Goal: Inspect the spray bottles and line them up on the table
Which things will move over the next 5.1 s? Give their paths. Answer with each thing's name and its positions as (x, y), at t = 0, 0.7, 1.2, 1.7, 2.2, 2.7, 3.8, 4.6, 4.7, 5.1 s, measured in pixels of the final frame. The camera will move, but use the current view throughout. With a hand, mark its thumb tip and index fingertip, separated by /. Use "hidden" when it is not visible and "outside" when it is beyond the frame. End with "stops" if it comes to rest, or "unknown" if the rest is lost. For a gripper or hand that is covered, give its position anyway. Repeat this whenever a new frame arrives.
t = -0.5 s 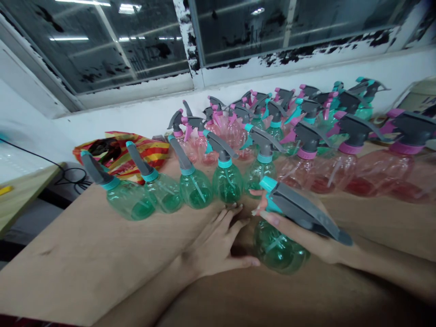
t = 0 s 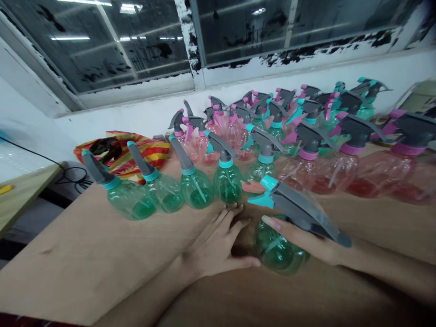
green spray bottle with grey and teal trigger: (282, 236) (283, 236) (284, 239) (272, 242) (231, 253) (117, 298) (91, 213) (91, 205) stops
green spray bottle with grey and teal trigger: (128, 196) (128, 196) (128, 196) (128, 196) (128, 196) (128, 196) hidden (208, 257) (229, 258) (280, 238)
left hand: (260, 270)/(251, 220) (260, 270)/(251, 220) (262, 276)/(252, 221) (268, 283)/(254, 217) (252, 300)/(233, 217) (152, 314)/(139, 257) (92, 221)/(84, 203) (208, 302)/(193, 243) (232, 301)/(214, 240) (281, 277)/(264, 222)
right hand: (264, 220)/(248, 193) (264, 217)/(251, 208) (262, 221)/(247, 204) (255, 221)/(246, 204) (211, 231)/(200, 208) (64, 303)/(72, 269) unknown

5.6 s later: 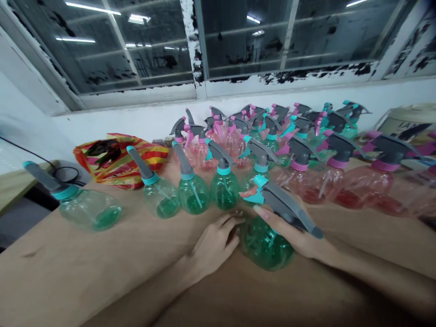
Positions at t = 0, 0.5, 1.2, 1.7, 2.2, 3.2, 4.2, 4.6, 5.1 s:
green spray bottle with grey and teal trigger: (269, 234) (270, 233) (273, 235) (273, 235) (272, 235) (273, 236) (274, 240) stops
left hand: (236, 231)/(250, 223) (242, 236)/(252, 225) (245, 240)/(249, 226) stops
right hand: (256, 210)/(245, 201) (254, 211)/(245, 200) (258, 215)/(249, 200) (258, 217)/(252, 208) (256, 216)/(251, 204) (257, 217)/(255, 209) (258, 227)/(249, 210) (258, 225)/(243, 207) (258, 224)/(259, 225)

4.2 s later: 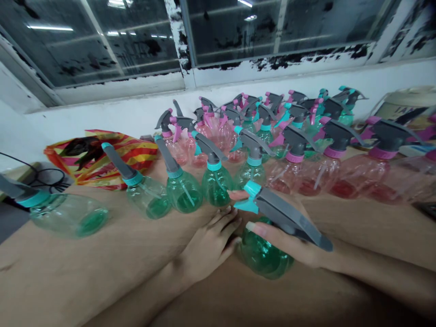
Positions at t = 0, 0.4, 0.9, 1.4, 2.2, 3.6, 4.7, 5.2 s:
green spray bottle with grey and teal trigger: (268, 241) (267, 241) (269, 243) (268, 242) (270, 244) (101, 275) (108, 214) (109, 205)
green spray bottle with grey and teal trigger: (146, 193) (146, 193) (146, 193) (146, 193) (146, 193) (146, 193) (144, 202) (137, 232)
left hand: (238, 238)/(244, 220) (238, 239)/(244, 222) (238, 239)/(244, 221) (238, 240)/(242, 221) (238, 239)/(244, 222) (108, 282)/(94, 251) (103, 219)/(92, 204) (87, 242)/(75, 217)
right hand: (249, 229)/(239, 211) (250, 227)/(232, 208) (250, 226)/(250, 226) (250, 229)/(233, 207) (250, 226)/(250, 228) (39, 293)/(78, 232) (129, 196)/(148, 193) (116, 229)/(145, 207)

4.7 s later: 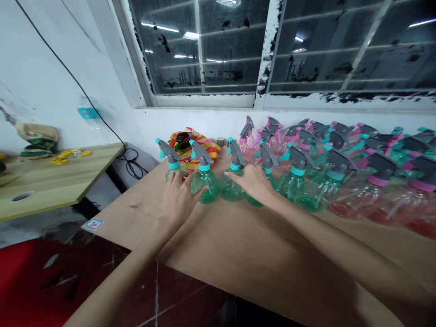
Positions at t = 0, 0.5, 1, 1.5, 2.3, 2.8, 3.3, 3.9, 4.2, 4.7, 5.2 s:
green spray bottle with grey and teal trigger: (234, 181) (237, 199) (294, 236) (388, 245) (373, 228) (373, 229) (371, 230) (378, 233) (376, 232) (374, 233) (382, 231)
left hand: (206, 184)/(198, 173) (212, 193)/(203, 176) (299, 260)/(278, 219) (338, 241)/(328, 222) (303, 229)/(311, 219) (301, 230)/(310, 218) (303, 231)/(311, 219) (302, 231)/(307, 215) (304, 232)/(306, 218) stops
right hand: (227, 173)/(235, 175) (230, 191)/(239, 183) (292, 233)/(288, 204) (364, 208)/(347, 194) (352, 202)/(346, 208) (350, 207)/(335, 195) (351, 206)/(336, 208) (356, 211)/(352, 210) (353, 210)/(338, 196) (352, 208)/(353, 218) (355, 208)/(344, 205)

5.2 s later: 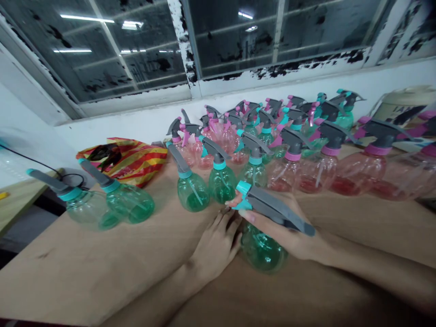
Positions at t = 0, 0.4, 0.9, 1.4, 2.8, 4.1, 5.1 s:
green spray bottle with grey and teal trigger: (264, 237) (263, 237) (261, 237) (259, 237) hidden hidden (115, 238)
left hand: (239, 234)/(243, 218) (239, 236)/(244, 221) (240, 233)/(241, 221) (240, 234)/(240, 221) (238, 235)/(239, 223) (217, 290)/(200, 232) (157, 221)/(142, 204)

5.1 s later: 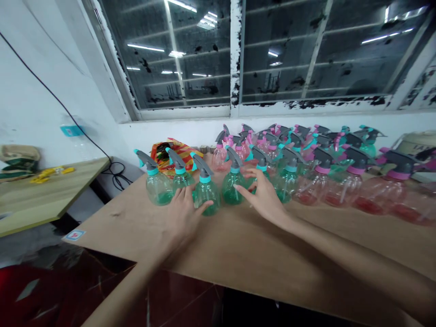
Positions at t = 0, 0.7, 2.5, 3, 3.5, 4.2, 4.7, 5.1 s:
green spray bottle with grey and teal trigger: (206, 193) (204, 178) (204, 178) (204, 178) (204, 178) (211, 173) stops
green spray bottle with grey and teal trigger: (234, 184) (233, 186) (240, 198) (243, 199) (245, 198) (255, 207) (266, 211) (293, 215)
left hand: (210, 199)/(198, 185) (193, 195)/(170, 179) (200, 183)/(191, 181) (190, 179)/(177, 174) (205, 182)/(193, 173) (212, 175)/(197, 171) unknown
right hand: (238, 185)/(244, 171) (225, 179)/(236, 170) (226, 210)/(247, 185) (230, 209)/(254, 184) (231, 209)/(253, 187) (245, 221)/(264, 193) (269, 228)/(281, 199) (291, 194)/(293, 180)

